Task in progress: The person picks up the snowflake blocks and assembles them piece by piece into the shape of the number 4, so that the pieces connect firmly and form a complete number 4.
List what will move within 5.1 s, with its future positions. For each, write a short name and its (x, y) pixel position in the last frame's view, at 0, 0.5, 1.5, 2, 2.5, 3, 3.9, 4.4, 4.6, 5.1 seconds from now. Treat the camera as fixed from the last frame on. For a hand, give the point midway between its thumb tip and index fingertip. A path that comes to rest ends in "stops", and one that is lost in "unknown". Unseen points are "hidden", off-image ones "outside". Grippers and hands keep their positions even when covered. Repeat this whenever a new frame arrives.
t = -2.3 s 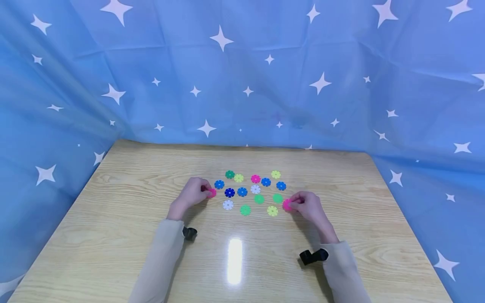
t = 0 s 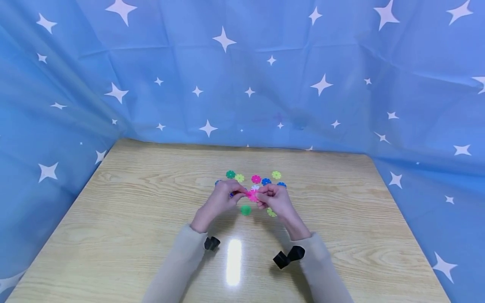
pink snowflake block: (246, 194) (237, 185) (230, 184) (230, 184) (232, 184) (234, 184) stops
pink snowflake block: (253, 196) (245, 186) (237, 186) (237, 185) (239, 185) (241, 185) stops
blue snowflake block: (282, 185) (282, 185) (282, 185) (284, 185) (271, 184) (259, 184) (250, 185) stops
left hand: (252, 194) (244, 186) (235, 185) (236, 185) (237, 185) (239, 186) (241, 185) (241, 181) stops
right hand: (261, 195) (271, 186) (288, 186) (291, 185) (281, 183) (269, 184) (260, 186) (262, 183) stops

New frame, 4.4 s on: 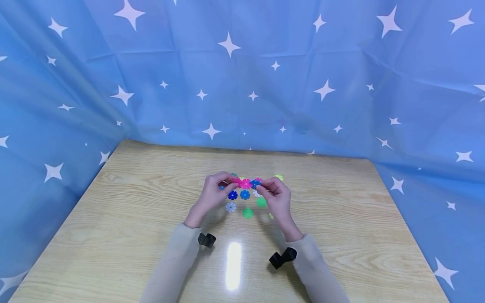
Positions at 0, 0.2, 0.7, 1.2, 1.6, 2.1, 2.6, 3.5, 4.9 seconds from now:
blue snowflake block: (255, 184) (256, 184) (256, 186) (267, 183) (281, 190) (287, 190) stops
right hand: (265, 186) (265, 186) (266, 186) (277, 183) (291, 189) (296, 190) (288, 187) (266, 201) (269, 198)

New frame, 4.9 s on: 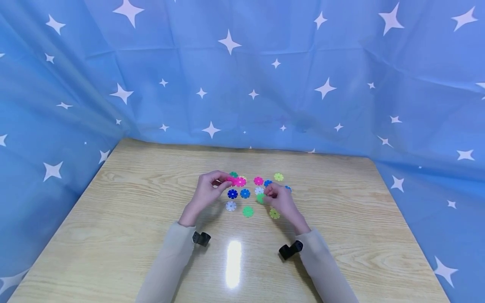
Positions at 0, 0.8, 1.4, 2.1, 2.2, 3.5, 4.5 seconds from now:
pink snowflake block: (233, 181) (234, 182) (236, 184) (236, 176) (234, 176) (221, 171) (222, 162)
pink snowflake block: (241, 182) (242, 183) (244, 185) (244, 178) (243, 178) (230, 172) (231, 164)
light green snowflake block: (261, 199) (256, 184) (254, 186) (255, 180) (254, 180) (241, 173) (242, 164)
left hand: (238, 181) (240, 182) (242, 184) (243, 180) (247, 183) (244, 176) (245, 166)
right hand: (270, 197) (266, 183) (262, 186) (264, 181) (263, 179) (284, 195) (288, 205)

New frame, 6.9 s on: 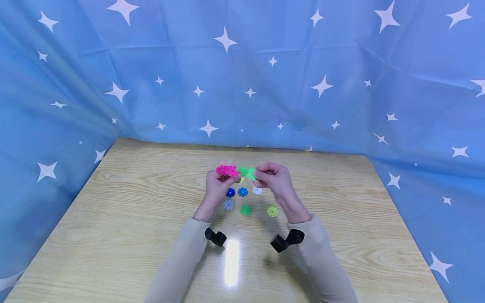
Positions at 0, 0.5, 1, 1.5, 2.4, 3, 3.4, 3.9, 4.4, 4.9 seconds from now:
blue snowflake block: (284, 188) (284, 188) (284, 188) (284, 188) (285, 187) (279, 183) (270, 176) (262, 172) (259, 170) (256, 170)
right hand: (260, 172) (261, 174) (263, 169) (288, 179) (291, 188) (288, 182) (279, 176) (272, 170) (269, 170) (266, 170)

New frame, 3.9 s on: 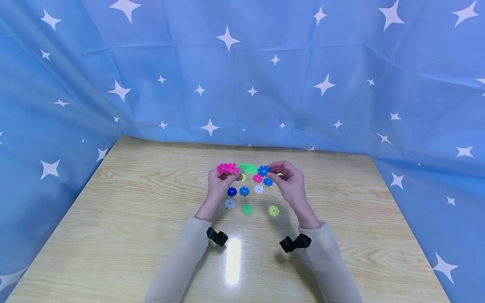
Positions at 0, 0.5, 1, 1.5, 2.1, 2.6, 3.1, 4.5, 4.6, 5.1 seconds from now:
blue snowflake block: (264, 171) (261, 169) (258, 169) (254, 168) stops
light green snowflake block: (242, 168) (242, 169) (239, 167) (235, 166) stops
light green snowflake block: (251, 170) (251, 169) (248, 169) (244, 168) stops
blue snowflake block: (268, 182) (268, 182) (268, 182) (268, 182) (268, 182) (268, 181) (270, 182) (264, 168) (263, 168) (259, 169)
right hand: (274, 169) (271, 170) (268, 169) (268, 167) (276, 178) (274, 182) (277, 181) (275, 166) stops

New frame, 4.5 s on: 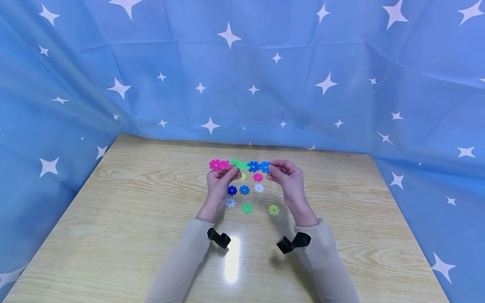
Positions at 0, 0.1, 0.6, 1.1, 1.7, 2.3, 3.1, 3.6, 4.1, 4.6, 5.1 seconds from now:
pink snowflake block: (215, 165) (215, 165) (213, 167) (208, 171) (209, 170) (209, 166) (212, 163) (213, 163) (212, 165) (206, 156) (201, 155)
pink snowflake block: (224, 165) (224, 165) (223, 167) (218, 170) (219, 169) (219, 166) (222, 163) (222, 164) (222, 165) (215, 156) (210, 156)
blue snowflake block: (253, 167) (253, 167) (252, 167) (247, 169) (249, 166) (248, 163) (250, 160) (251, 162) (251, 161) (243, 157) (239, 156)
light green snowflake block: (234, 163) (234, 163) (233, 166) (228, 170) (230, 168) (229, 165) (231, 162) (232, 163) (232, 163) (225, 156) (220, 155)
light green snowflake block: (243, 166) (243, 166) (242, 167) (237, 170) (239, 168) (238, 165) (240, 162) (241, 163) (242, 163) (234, 157) (229, 157)
blue snowflake block: (265, 167) (265, 168) (261, 169) (256, 171) (259, 166) (259, 165) (262, 162) (262, 163) (262, 162) (254, 158) (249, 159)
left hand: (242, 168) (242, 168) (246, 171) (252, 171) (256, 168) (255, 167) (258, 165) (258, 166) (258, 164) (250, 160) (246, 160)
right hand: (276, 165) (276, 166) (272, 166) (266, 169) (268, 164) (268, 162) (273, 161) (272, 162) (270, 162) (271, 160) (284, 170)

